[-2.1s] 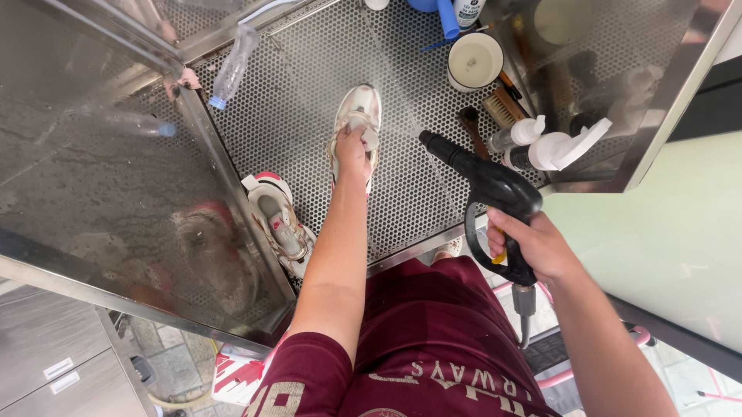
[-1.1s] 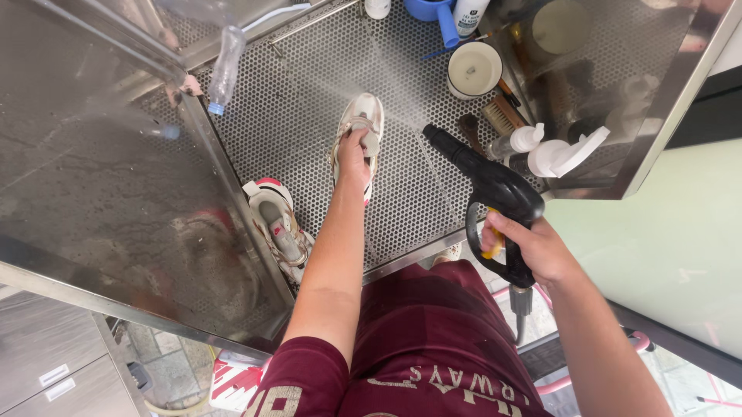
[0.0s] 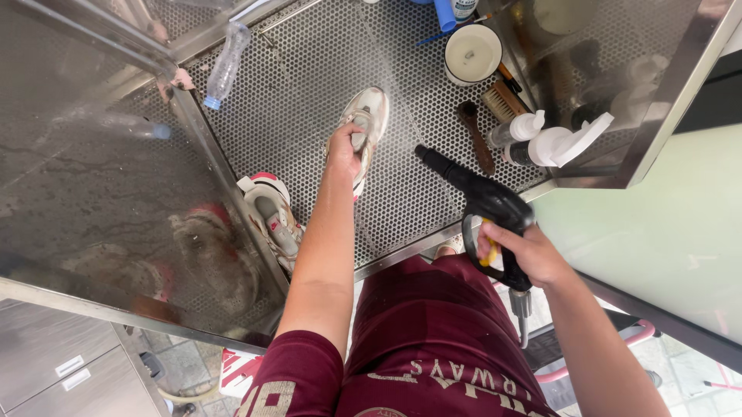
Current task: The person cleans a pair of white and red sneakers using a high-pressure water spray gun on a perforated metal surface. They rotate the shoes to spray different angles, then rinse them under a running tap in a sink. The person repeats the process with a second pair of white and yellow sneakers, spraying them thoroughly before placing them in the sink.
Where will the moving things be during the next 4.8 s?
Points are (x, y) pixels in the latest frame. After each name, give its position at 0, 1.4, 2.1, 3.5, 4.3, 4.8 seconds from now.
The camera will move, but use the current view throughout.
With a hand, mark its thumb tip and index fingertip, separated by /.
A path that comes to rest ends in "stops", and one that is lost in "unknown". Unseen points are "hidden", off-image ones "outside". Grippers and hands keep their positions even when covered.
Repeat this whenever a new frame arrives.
black spray gun with yellow trigger: (489, 206) (485, 227) (480, 234) (447, 219) (448, 218) (462, 222)
white and red sneaker: (362, 137) (325, 123) (326, 130) (331, 132) (330, 130) (330, 139)
left hand: (360, 128)/(362, 119) (304, 167)/(317, 135) (327, 181)/(311, 148) (325, 185)/(318, 150) (326, 183)/(319, 150) (358, 186)/(316, 165)
right hand: (486, 224)/(483, 234) (481, 254)/(481, 254) (478, 261)/(480, 264) (442, 243)/(450, 250) (443, 244)/(449, 248) (458, 249)/(461, 250)

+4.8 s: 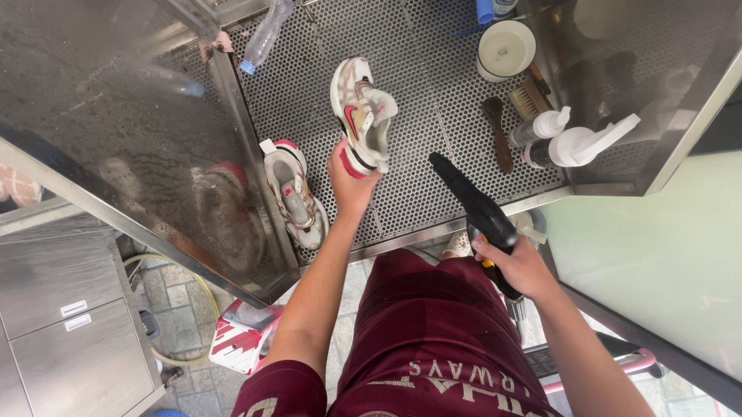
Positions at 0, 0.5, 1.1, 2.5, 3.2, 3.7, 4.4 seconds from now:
black spray gun with yellow trigger: (483, 218) (503, 224) (509, 218) (456, 140) (456, 140) (456, 140) hidden
white and red sneaker: (362, 118) (373, 135) (421, 195) (365, 191) (299, 413) (161, 406) (87, 260)
white and red sneaker: (293, 195) (293, 195) (293, 195) (305, 201) outside outside (4, 249)
left hand: (382, 169)/(344, 142) (381, 166)/(351, 151) (424, 210)/(408, 184) (340, 194)/(329, 185) (278, 410)/(269, 392) outside (47, 262)/(45, 252)
right hand: (476, 243)/(479, 245) (492, 249)/(494, 250) (500, 245)/(501, 246) (452, 213)/(472, 180) (381, 314)/(374, 306) (344, 287)/(349, 276) (324, 298)/(329, 293)

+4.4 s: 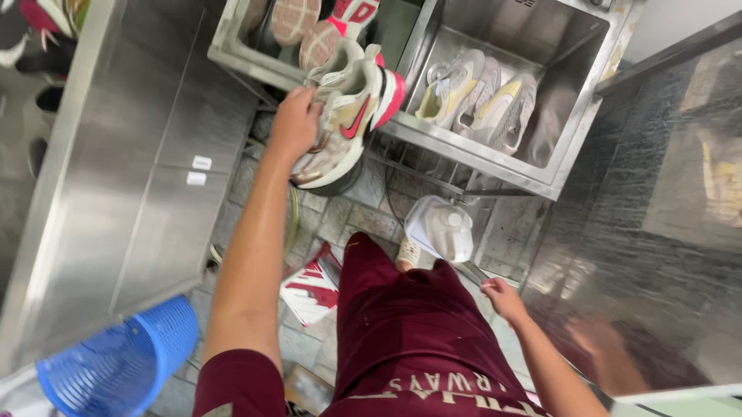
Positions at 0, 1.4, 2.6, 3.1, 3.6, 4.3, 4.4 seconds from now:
white and red sneaker: (348, 127) (351, 142) (362, 136) (359, 139) (366, 116) (413, 109) (379, 201)
white and red sneaker: (328, 79) (323, 118) (331, 125) (328, 120) (327, 95) (391, 79) (391, 79)
left hand: (321, 110)/(320, 98) (332, 137)/(327, 130) (367, 147)/(345, 117) (363, 147)/(340, 118) (361, 137)/(356, 123) (394, 140)/(391, 112) (413, 152)/(412, 128)
right hand: (480, 283)/(480, 280) (462, 301)/(470, 294) (450, 285)/(455, 279) (445, 286)/(449, 281) (440, 284)/(444, 277) (489, 262)/(492, 260) (528, 247)/(541, 245)

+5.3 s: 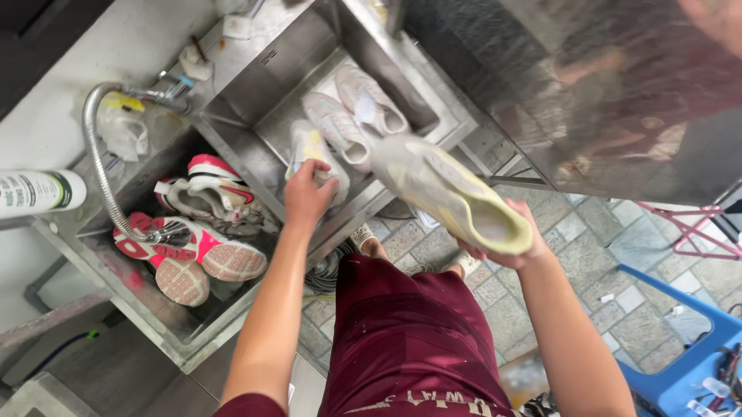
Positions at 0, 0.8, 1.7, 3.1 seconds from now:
black spray gun with yellow trigger: hidden (636, 112) (636, 112) outside
white and yellow sneaker: (315, 160) (477, 250) (474, 124) (452, 121)
white and yellow sneaker: (450, 195) (627, 356) (560, 93) (472, 28)
left hand: (335, 181)/(324, 168) (509, 341)/(530, 294) (550, 185)/(552, 169) (499, 33)/(485, 34)
right hand: (507, 196)/(460, 209) (653, 401)/(633, 369) (605, 119)/(571, 124) outside

